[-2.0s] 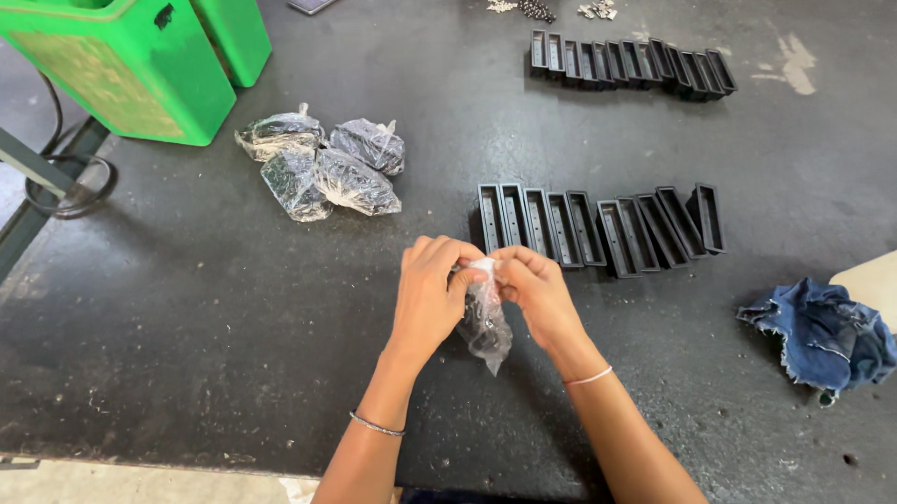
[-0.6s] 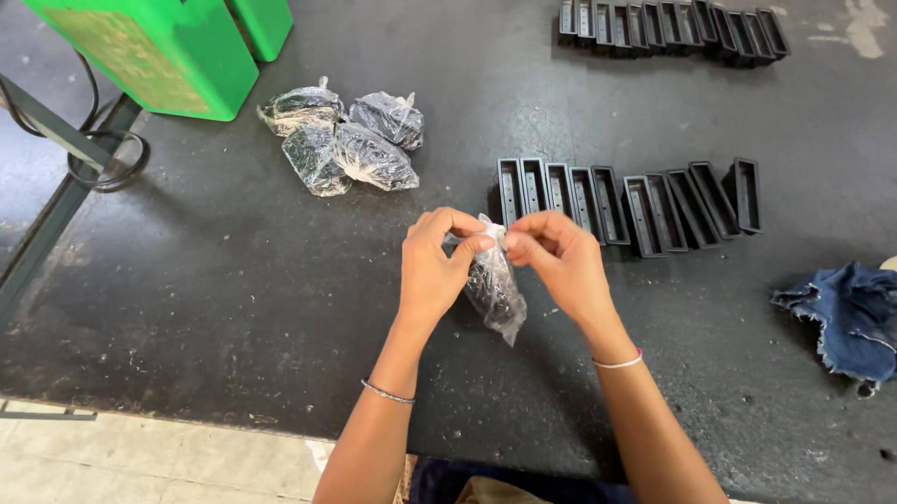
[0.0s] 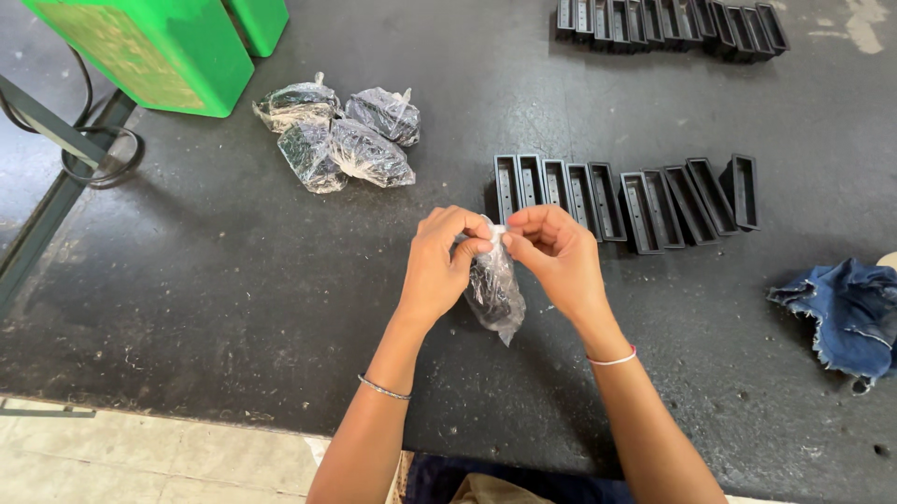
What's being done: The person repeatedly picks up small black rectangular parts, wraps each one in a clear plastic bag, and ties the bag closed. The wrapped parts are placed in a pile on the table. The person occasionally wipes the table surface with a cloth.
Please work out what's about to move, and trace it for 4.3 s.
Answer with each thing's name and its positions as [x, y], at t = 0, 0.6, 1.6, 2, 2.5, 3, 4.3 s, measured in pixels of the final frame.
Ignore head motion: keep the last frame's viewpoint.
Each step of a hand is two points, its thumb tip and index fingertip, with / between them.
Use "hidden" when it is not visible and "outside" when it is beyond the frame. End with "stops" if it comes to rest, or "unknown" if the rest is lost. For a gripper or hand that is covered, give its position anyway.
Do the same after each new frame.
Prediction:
clear plastic bag: [495, 286] [494, 282] [480, 301] [469, 317] [470, 307] [441, 310] [453, 307]
stack of flat black rectangular parts: [496, 294] [494, 289] [481, 310] [471, 327] [473, 316] [442, 317] [455, 318]
left hand: [486, 240]/[478, 235] [478, 235]/[469, 231] [458, 267]/[453, 261] [442, 273]/[438, 262] [422, 263]/[434, 258] [440, 279]/[440, 260] [442, 284]/[435, 282]
right hand: [508, 239]/[510, 227] [501, 243]/[505, 230] [473, 273]/[472, 256] [462, 295]/[461, 278] [462, 280]/[462, 259] [462, 286]/[482, 274] [466, 288]/[470, 269]

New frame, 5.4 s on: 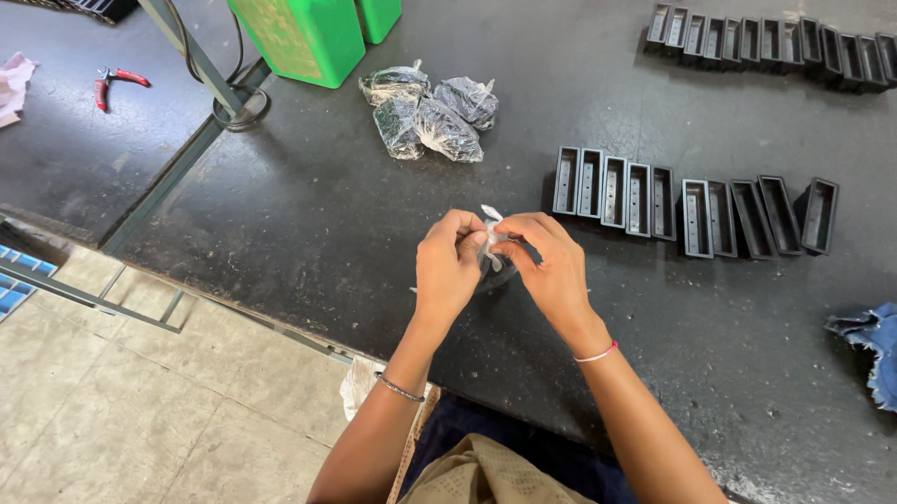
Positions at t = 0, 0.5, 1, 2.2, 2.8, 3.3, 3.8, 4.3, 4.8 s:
clear plastic bag: [491, 262] [487, 259] [481, 245] [417, 208] [429, 194] [437, 171] [497, 173] [481, 184] [468, 201]
stack of flat black rectangular parts: [492, 273] [487, 269] [480, 253] [418, 222] [428, 219] [435, 203] [478, 190] [463, 203] [460, 220]
left hand: [479, 231]/[478, 228] [474, 229]/[474, 228] [471, 211]/[472, 213] [386, 151]/[383, 146] [410, 130]/[403, 124] [364, 171]/[407, 169] [439, 148]/[470, 151] [432, 150]/[447, 171] [411, 152]/[424, 172]
right hand: [496, 245]/[501, 228] [499, 245]/[503, 238] [505, 233]/[509, 227] [537, 206]/[540, 204] [444, 192]/[435, 182] [446, 152]/[456, 106] [498, 168]/[499, 145] [463, 203]/[474, 158] [467, 226]/[487, 202]

